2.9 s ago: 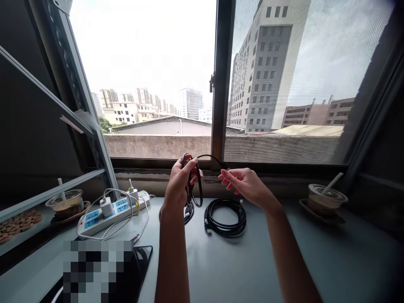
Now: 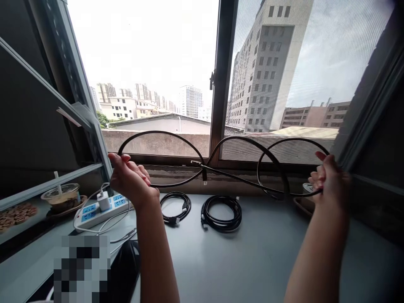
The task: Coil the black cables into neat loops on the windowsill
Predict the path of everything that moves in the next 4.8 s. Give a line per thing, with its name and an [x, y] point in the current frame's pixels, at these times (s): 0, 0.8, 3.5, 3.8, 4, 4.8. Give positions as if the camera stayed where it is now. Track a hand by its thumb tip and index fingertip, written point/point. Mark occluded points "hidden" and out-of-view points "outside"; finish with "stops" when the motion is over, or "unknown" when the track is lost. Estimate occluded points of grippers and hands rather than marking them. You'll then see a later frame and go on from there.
long black HDMI cable: [221, 168] [243, 178] [242, 172] [244, 171] [248, 173] [258, 191]
left hand: [114, 153]/[134, 162] [234, 168]/[223, 164] [200, 145]/[197, 134] [240, 167]/[207, 139] [244, 163]/[222, 140] [263, 185]/[273, 178]
right hand: [326, 153]/[315, 154] [267, 147]/[255, 148] [319, 151]/[311, 145] [309, 144]/[298, 150] [304, 146]/[289, 154] [248, 158]/[250, 149]

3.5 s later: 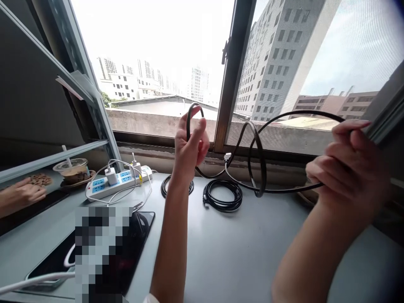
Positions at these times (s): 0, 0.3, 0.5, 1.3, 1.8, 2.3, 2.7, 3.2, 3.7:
long black HDMI cable: [252, 153] [254, 153] [258, 154] [265, 174] [272, 171] [287, 176] [285, 177] [275, 182] [268, 174]
left hand: [210, 121]/[207, 109] [251, 148]/[216, 117] [256, 143]/[233, 119] [273, 168]/[284, 162] [239, 145]/[247, 129] [198, 150]/[189, 132] [194, 140]/[182, 143] [188, 127]/[181, 145] [213, 137]/[197, 147]
right hand: [344, 133]/[335, 128] [335, 124]/[320, 131] [330, 126]/[308, 136] [259, 140]/[260, 132] [264, 143]/[256, 138] [271, 153]/[262, 155] [267, 157]/[264, 161] [263, 155]/[261, 155] [264, 144]/[259, 145]

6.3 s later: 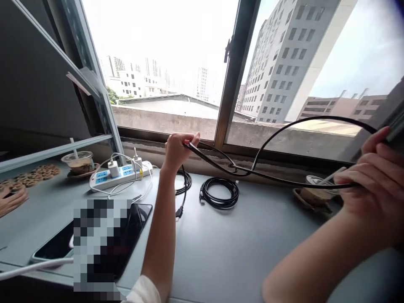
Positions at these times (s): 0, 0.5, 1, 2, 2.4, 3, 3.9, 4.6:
long black HDMI cable: [259, 164] [225, 162] [243, 164] [272, 166] [271, 166] [234, 159] [242, 159] [266, 169]
left hand: [201, 135]/[191, 152] [209, 138]/[209, 120] [229, 154]/[225, 116] [210, 127]/[198, 143] [219, 137]/[204, 147] [232, 137]/[241, 147] [155, 115]/[165, 142] [251, 129]/[243, 178]
right hand: [381, 157]/[353, 131] [252, 141]/[239, 135] [240, 150]/[237, 135] [267, 146]/[272, 132] [264, 146]/[270, 130] [257, 138]/[247, 137] [349, 142]/[347, 141] [257, 143]/[252, 133]

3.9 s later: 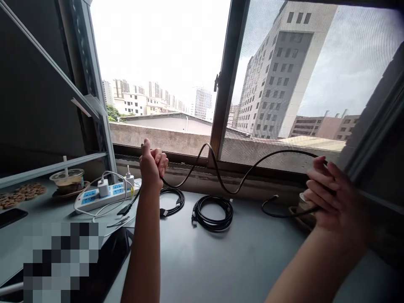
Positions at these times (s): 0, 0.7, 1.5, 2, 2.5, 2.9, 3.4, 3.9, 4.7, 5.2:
long black HDMI cable: [229, 178] [249, 189] [251, 217] [245, 203] [238, 202] [227, 210] [242, 221] [282, 256] [239, 223] [219, 211]
left hand: [149, 137]/[156, 162] [231, 152]/[227, 198] [262, 185]/[253, 215] [239, 184]/[238, 156] [222, 167]/[222, 165] [220, 169]/[231, 156] [228, 174]/[235, 161] [267, 206]/[266, 201] [242, 187]/[244, 176] [219, 167]/[213, 177]
right hand: [323, 162]/[321, 162] [240, 164]/[238, 153] [239, 175]/[235, 167] [246, 174]/[249, 169] [246, 170]/[246, 163] [223, 172]/[221, 170] [230, 180]/[231, 184] [277, 220]/[278, 198] [242, 191]/[240, 183] [221, 174]/[218, 155]

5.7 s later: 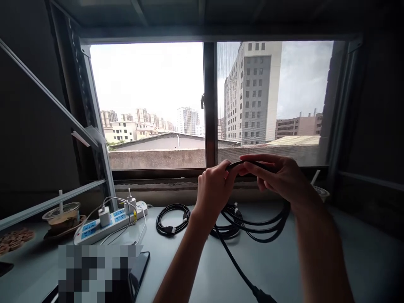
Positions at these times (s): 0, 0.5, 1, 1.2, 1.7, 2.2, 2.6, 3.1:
long black HDMI cable: [252, 206] [223, 197] [229, 195] [235, 196] [226, 195] [243, 179] [249, 192] [247, 196]
left hand: [239, 166]/[235, 177] [212, 156]/[212, 166] [212, 158]/[211, 170] [215, 160]/[216, 169] [198, 156]/[198, 168] [205, 158]/[202, 171] [229, 173]/[228, 175] [235, 177]/[232, 167]
right hand: [245, 164]/[239, 158] [226, 158]/[218, 155] [238, 153]/[228, 150] [236, 157]/[228, 148] [249, 154]/[241, 163] [279, 146]/[268, 144] [261, 153]/[249, 151] [246, 164]/[238, 156]

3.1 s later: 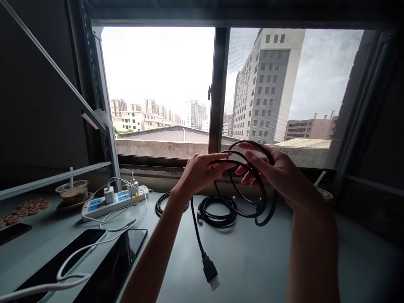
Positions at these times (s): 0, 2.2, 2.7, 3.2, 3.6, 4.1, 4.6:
long black HDMI cable: [243, 183] [263, 184] [251, 176] [249, 174] [236, 178] [256, 182] [242, 159]
left hand: [233, 164]/[232, 156] [248, 164]/[255, 154] [219, 151]/[224, 155] [195, 141]/[200, 152] [213, 143]/[215, 154] [248, 165]/[232, 137] [217, 145]/[219, 170]

